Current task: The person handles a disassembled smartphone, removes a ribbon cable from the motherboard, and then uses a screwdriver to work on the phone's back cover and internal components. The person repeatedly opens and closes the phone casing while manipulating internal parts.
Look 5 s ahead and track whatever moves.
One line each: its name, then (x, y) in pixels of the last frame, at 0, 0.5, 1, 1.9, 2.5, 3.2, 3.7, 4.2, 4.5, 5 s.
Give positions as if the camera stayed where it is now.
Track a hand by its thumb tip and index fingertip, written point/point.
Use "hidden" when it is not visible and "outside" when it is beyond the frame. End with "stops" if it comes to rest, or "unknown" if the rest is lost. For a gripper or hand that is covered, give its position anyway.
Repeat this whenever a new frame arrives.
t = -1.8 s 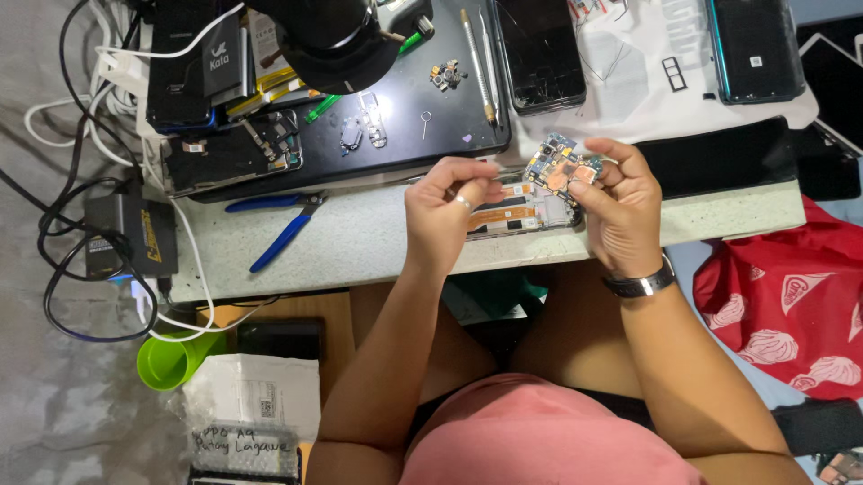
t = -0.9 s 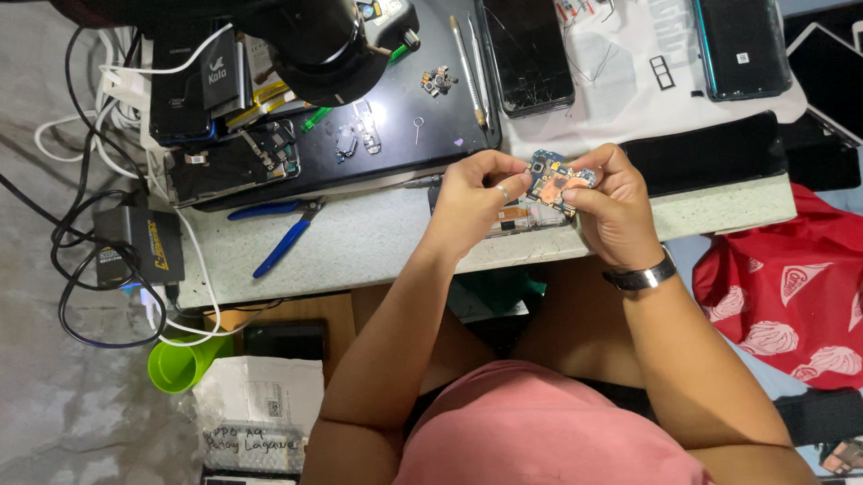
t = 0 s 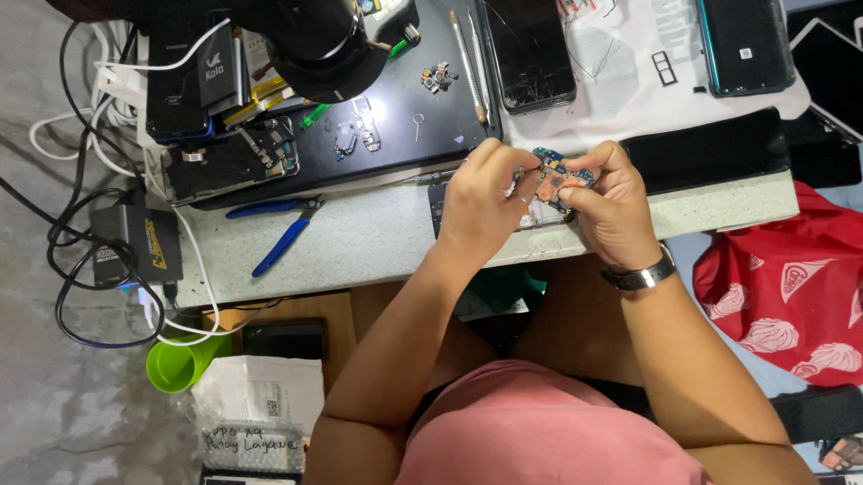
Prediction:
left hand: (533, 181)/(531, 165) (536, 180)/(532, 176) (529, 166)/(520, 166) (486, 165)/(510, 152) (542, 169)/(526, 172) (493, 148)/(500, 151) (503, 135)/(510, 149) (535, 176)/(547, 150) (546, 175)/(543, 166) (528, 171)/(522, 162)
right hand: (563, 189)/(577, 167) (554, 188)/(571, 166) (551, 195)/(567, 178) (579, 188)/(595, 161) (565, 192)/(583, 169) (568, 189)/(588, 166) (571, 191)/(588, 169) (566, 190)/(583, 168) (566, 189)/(585, 166) (559, 193)/(573, 170)

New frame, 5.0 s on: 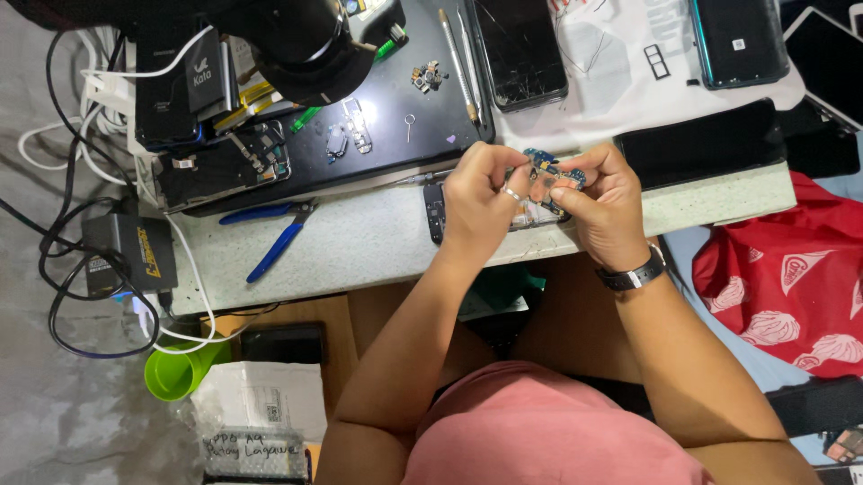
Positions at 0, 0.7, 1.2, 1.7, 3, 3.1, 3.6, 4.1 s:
blue phone motherboard: (550, 178) (554, 169) (552, 168) (556, 168) (552, 176) (582, 162) (579, 168) (572, 173)
left hand: (524, 170)/(517, 160) (459, 149)/(456, 145) (490, 162)/(496, 152) (544, 165)/(536, 162) (499, 173)/(504, 163) (447, 139)/(467, 131) (415, 103)/(445, 51) (434, 71)/(449, 16)
right hand: (555, 191)/(569, 168) (563, 182)/(584, 158) (559, 181)/(578, 160) (559, 190)/(580, 171) (554, 185)/(585, 137) (585, 173)/(614, 133) (583, 174)/(618, 146) (574, 180)/(607, 150)

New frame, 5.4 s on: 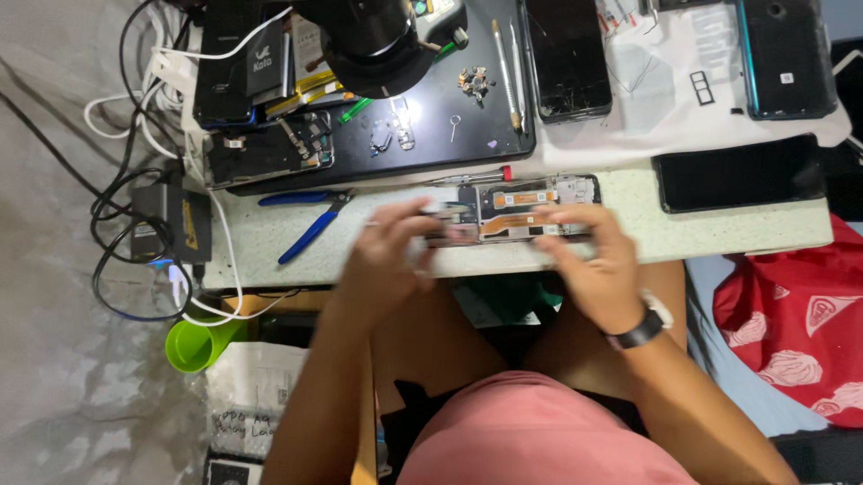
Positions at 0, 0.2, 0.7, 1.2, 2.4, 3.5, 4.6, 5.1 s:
blue phone motherboard: (449, 224) (399, 228) (387, 226) stops
phone frame with orange ribbon cables: (523, 209) (523, 209) (531, 207) (531, 207) (542, 203) (754, 170) (745, 158) (729, 174)
left hand: (435, 247)/(431, 221) (390, 256)/(386, 225) (487, 243)/(485, 218) (501, 250)/(486, 226) (477, 216)/(469, 184) (679, 211)/(686, 198) (677, 206)/(687, 187) (678, 194)/(675, 195)
right hand: (545, 242)/(559, 224) (631, 211)/(624, 222) (582, 235)/(601, 193) (582, 245)/(596, 185) (613, 220)/(640, 183) (815, 197)/(830, 156) (733, 359)/(723, 367) (775, 362)/(774, 354)

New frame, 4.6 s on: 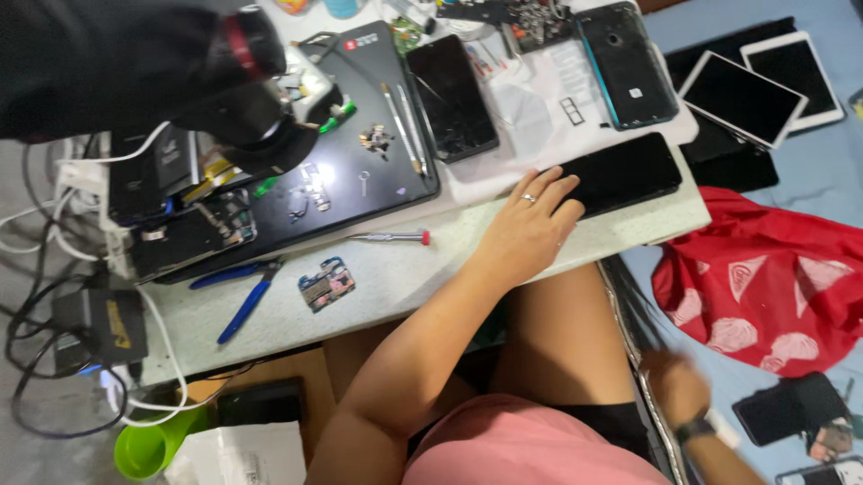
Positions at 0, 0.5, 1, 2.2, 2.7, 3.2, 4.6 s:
black phone with exposed white battery: (450, 97) (450, 97) (441, 101) (447, 281) (439, 271) (444, 273) (484, 281)
red-capped precision screwdriver: (392, 237) (392, 237) (392, 237) (392, 237) (392, 237) (393, 245) (352, 261)
left hand: (573, 225)/(575, 209) (563, 218)/(560, 220) (448, 161)/(449, 123) (397, 306)/(375, 272) (379, 272)/(387, 257) (381, 257)/(389, 241) (372, 267)/(361, 252)
right hand: (675, 347)/(669, 356) (710, 342)/(708, 335) (518, 231)/(528, 202) (477, 306)/(481, 228) (473, 301)/(478, 228) (483, 303)/(485, 228) (524, 284)/(524, 287)

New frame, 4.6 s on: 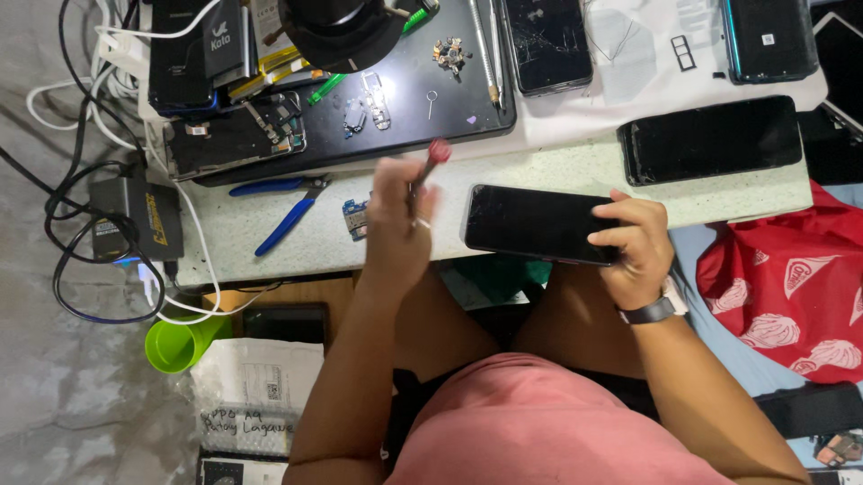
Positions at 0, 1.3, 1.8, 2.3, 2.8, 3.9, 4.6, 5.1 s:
black phone with exposed white battery: (542, 225) (549, 154) (549, 154) (549, 150) (547, 150) (546, 153) (546, 151) (551, 147)
red-capped precision screwdriver: (423, 175) (507, 188) (508, 189) (502, 188) (499, 190) (504, 189) (500, 175) (498, 173)
left hand: (440, 186)/(431, 167) (520, 227)/(519, 212) (521, 229)/(519, 214) (518, 225)/(519, 211) (518, 222)/(519, 206) (519, 223)/(520, 207) (515, 226)/(522, 203) (514, 229)/(525, 195)
right hand: (593, 233)/(597, 235) (566, 168)/(597, 139) (567, 166)/(596, 149) (566, 167)/(596, 154) (565, 163)/(593, 148) (566, 163)/(594, 147) (576, 157)/(596, 144) (579, 157)/(602, 140)

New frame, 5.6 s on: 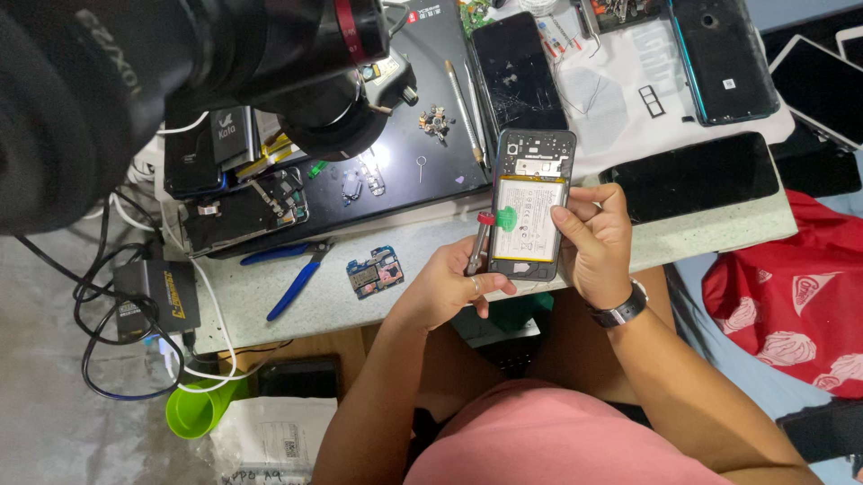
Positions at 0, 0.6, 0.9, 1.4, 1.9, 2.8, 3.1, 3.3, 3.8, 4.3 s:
black phone with exposed white battery: (531, 205) (542, 197) (542, 200) (531, 220) (520, 238) stops
red-capped precision screwdriver: (479, 247) (457, 241) (456, 241) (437, 220) (432, 219) (402, 219) (419, 204) (433, 203) (448, 201) (455, 204)
left hand: (505, 280)/(514, 252) (494, 264)/(498, 247) (492, 262)/(497, 244) (461, 231)/(469, 226) (457, 231)/(463, 220) (419, 225)/(436, 217) (431, 213)/(431, 203) (442, 209)/(427, 189) (456, 208)/(446, 187) (461, 206)/(445, 178)
right hand: (559, 210)/(577, 193) (561, 215)/(611, 157) (560, 215)/(605, 151) (573, 234)/(629, 178) (535, 272)/(556, 189) (537, 271)/(563, 198) (539, 272)/(565, 197) (539, 273)/(563, 197) stops

